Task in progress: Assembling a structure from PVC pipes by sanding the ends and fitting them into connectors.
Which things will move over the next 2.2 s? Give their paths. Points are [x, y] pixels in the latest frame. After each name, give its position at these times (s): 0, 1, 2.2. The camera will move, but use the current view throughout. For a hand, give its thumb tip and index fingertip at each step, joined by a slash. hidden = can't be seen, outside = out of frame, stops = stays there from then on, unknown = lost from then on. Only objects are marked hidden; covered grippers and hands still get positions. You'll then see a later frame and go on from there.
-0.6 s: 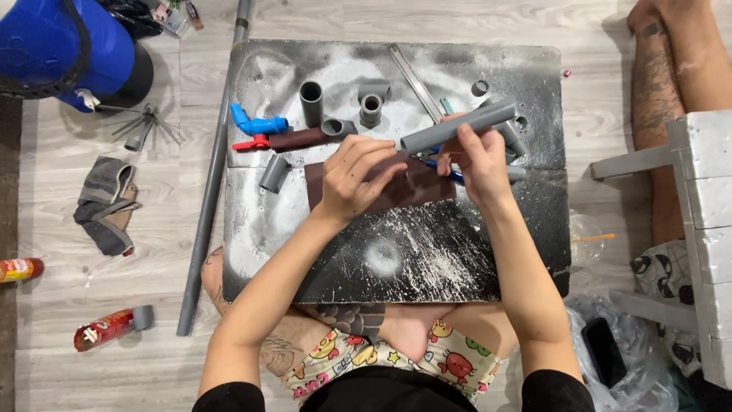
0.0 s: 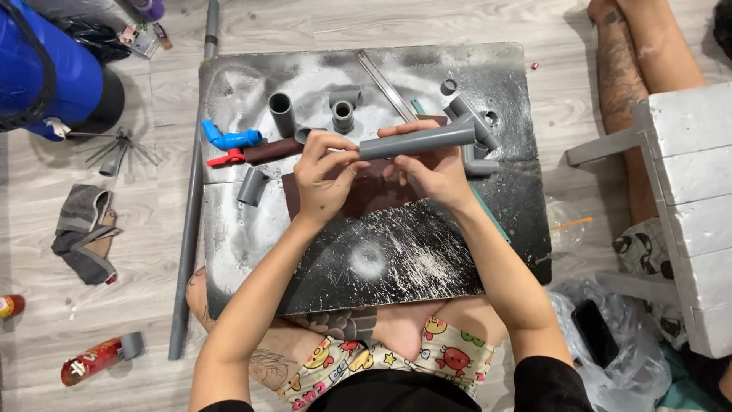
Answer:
short gray PVC pipe: [417, 141] [393, 186] [388, 181]
left hand: [368, 154]/[359, 157] [370, 205]/[372, 160] [370, 209]/[378, 149]
right hand: [397, 156]/[400, 125] [379, 203]/[384, 181] [378, 200]/[389, 184]

